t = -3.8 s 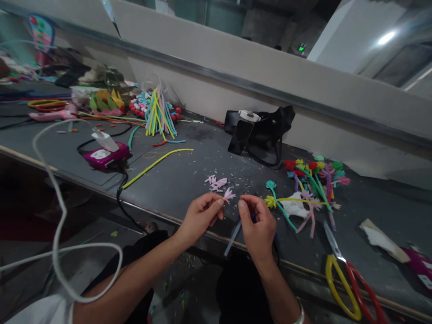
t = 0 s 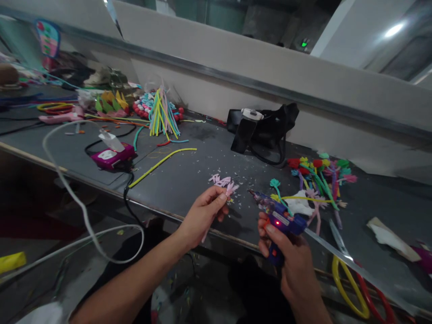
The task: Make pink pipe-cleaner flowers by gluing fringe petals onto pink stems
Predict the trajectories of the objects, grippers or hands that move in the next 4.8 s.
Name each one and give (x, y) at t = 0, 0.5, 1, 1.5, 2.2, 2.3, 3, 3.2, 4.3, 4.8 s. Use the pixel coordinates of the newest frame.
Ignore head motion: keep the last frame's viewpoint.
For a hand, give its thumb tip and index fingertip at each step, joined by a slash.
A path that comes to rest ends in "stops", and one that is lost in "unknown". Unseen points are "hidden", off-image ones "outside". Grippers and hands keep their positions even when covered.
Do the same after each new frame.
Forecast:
pink pipe-cleaner flower with partly glued petals: (228, 192) (231, 194) (230, 195) (232, 197) (234, 197) (234, 197) (234, 197) (233, 197) (221, 190) (217, 190)
blue hot glue gun: (281, 222) (299, 223) (268, 231) (270, 234) (272, 235) (272, 235) (272, 234) (273, 233) (259, 219) (271, 226)
left hand: (230, 194)/(230, 197) (232, 197)/(228, 205) (230, 197)/(228, 205) (231, 198)/(229, 206) (233, 200)/(230, 208) (232, 200)/(230, 208) (232, 200)/(230, 208) (232, 199)/(229, 207) (221, 194)/(220, 199) (220, 193)/(217, 199)
right hand: (268, 223)/(265, 218) (287, 218)/(277, 218) (257, 241)/(252, 235) (259, 243)/(255, 237) (258, 246)/(255, 238) (258, 244)/(254, 239) (259, 245)/(256, 238) (258, 244)/(256, 237) (261, 225)/(264, 212) (254, 198)/(250, 196)

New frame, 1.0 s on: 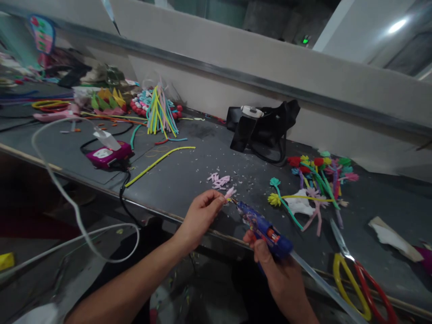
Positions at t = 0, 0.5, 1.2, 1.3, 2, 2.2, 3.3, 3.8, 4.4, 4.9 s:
pink pipe-cleaner flower with partly glued petals: (228, 194) (231, 197) (232, 197) (232, 197) (232, 197) (232, 197) (219, 189) (215, 190) (212, 188) (221, 195)
blue hot glue gun: (267, 232) (269, 235) (271, 235) (271, 236) (272, 235) (272, 234) (259, 219) (271, 226) stops
small pink fringe petal: hidden hidden hidden hidden hidden hidden hidden hidden (224, 187) (224, 211)
left hand: (229, 196)/(226, 205) (229, 197)/(227, 206) (231, 200)/(228, 208) (230, 200)/(228, 208) (230, 199)/(228, 208) (230, 198)/(227, 207) (219, 193)/(218, 199) (218, 193)/(214, 199) (213, 191)/(210, 199) (222, 199)/(220, 206)
right hand: (256, 242)/(250, 236) (257, 244)/(254, 238) (257, 247)/(254, 239) (257, 246)/(253, 239) (258, 246)/(255, 238) (256, 245)/(255, 237) (260, 225)/(264, 212) (253, 198)/(249, 195) (228, 190)/(226, 192) (232, 215)/(222, 213)

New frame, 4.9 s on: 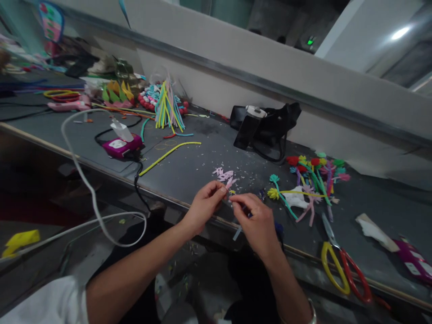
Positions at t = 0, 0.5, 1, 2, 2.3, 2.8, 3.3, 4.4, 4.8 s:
pink pipe-cleaner flower with partly glued petals: (228, 184) (228, 191) (234, 192) (236, 196) (234, 195) (234, 194) (239, 200) (232, 194) (221, 189)
small pink fringe petal: (230, 199) (226, 201) (229, 204) (231, 209) (230, 208) (231, 208) (236, 208) (238, 199) (230, 188)
left hand: (229, 187)/(226, 194) (229, 193)/(226, 198) (231, 197)/(230, 200) (233, 201)/(232, 202) (233, 200)/(231, 202) (234, 200)/(231, 203) (240, 205)/(235, 209) (232, 198)/(230, 203) (222, 192)/(218, 197)
right hand: (237, 202)/(229, 201) (229, 203)/(226, 199) (231, 208)/(227, 208) (235, 214)/(231, 214) (234, 212)/(229, 211) (235, 212)/(231, 209) (239, 215)/(235, 212) (246, 200)/(244, 200) (237, 187)/(236, 189)

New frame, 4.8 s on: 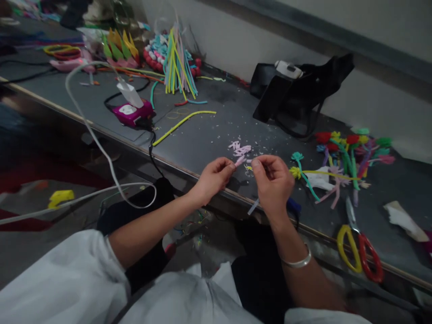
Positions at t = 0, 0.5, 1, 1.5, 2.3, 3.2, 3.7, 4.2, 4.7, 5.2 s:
blue hot glue gun: (292, 206) (292, 206) (292, 206) (292, 206) (292, 206) (292, 206) (275, 187) (290, 175) (292, 189) (274, 189)
left hand: (239, 165)/(234, 170) (237, 163)/(233, 171) (242, 168)/(240, 174) (242, 168)/(240, 174) (243, 169)/(242, 175) (238, 160)/(238, 168) (238, 158)/(236, 165) (239, 158)/(237, 166) stops
right hand: (257, 161)/(255, 163) (252, 169)/(250, 170) (251, 170)/(249, 171) (251, 168)/(249, 170) (252, 169)/(250, 171) (263, 166)/(260, 164) (283, 197)/(288, 181) (287, 188)/(293, 176) (280, 194)/(271, 184) (261, 192)/(257, 193)

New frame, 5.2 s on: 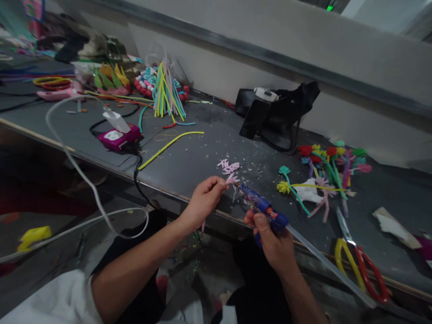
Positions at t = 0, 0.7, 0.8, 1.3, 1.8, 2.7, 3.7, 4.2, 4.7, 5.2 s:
pink pipe-cleaner flower with partly glued petals: (229, 181) (231, 182) (231, 182) (231, 182) (231, 183) (227, 178) (216, 171) (218, 171) (219, 172) (214, 169)
blue hot glue gun: (265, 211) (263, 211) (263, 211) (263, 211) (262, 211) (271, 204) (266, 203) stops
yellow pipe-cleaner flower: (296, 185) (296, 185) (296, 185) (296, 185) (296, 185) (296, 185) (296, 185) (278, 167) (317, 173) (295, 175)
teal pipe-cleaner flower: (292, 190) (292, 190) (292, 190) (292, 190) (292, 190) (292, 190) (292, 190) (278, 185) (301, 169) (322, 218)
left hand: (229, 181)/(228, 190) (230, 182)/(229, 191) (230, 182)/(229, 191) (230, 182)/(229, 190) (230, 183)/(230, 190) (227, 180)/(225, 187) (217, 172)/(216, 178) (219, 173)/(218, 180) (220, 174)/(219, 180) (215, 170)/(217, 177)
right hand: (252, 215)/(248, 215) (251, 216)/(247, 218) (250, 216)/(247, 219) (252, 215)/(249, 220) (249, 216)/(249, 224) (261, 208)/(272, 213) (264, 207)/(268, 201) (285, 175)/(294, 178) (303, 175)/(304, 179) (253, 163)/(248, 162)

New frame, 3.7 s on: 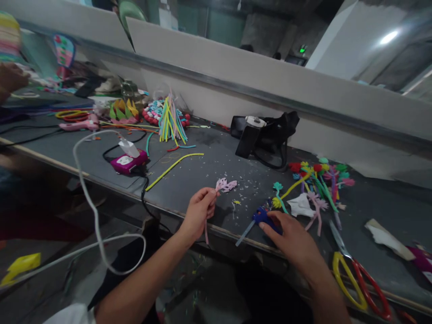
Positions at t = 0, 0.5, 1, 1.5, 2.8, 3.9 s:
yellow pipe-cleaner flower: (287, 193) (271, 184) (307, 188) (287, 190) (309, 210) (305, 208)
teal pipe-cleaner flower: (282, 203) (273, 200) (293, 185) (314, 230) stops
right hand: (262, 222)/(265, 216) (279, 191)/(287, 193) (296, 190)/(298, 194) (249, 180)/(245, 180) (316, 219)/(310, 221) (234, 184)/(232, 184)

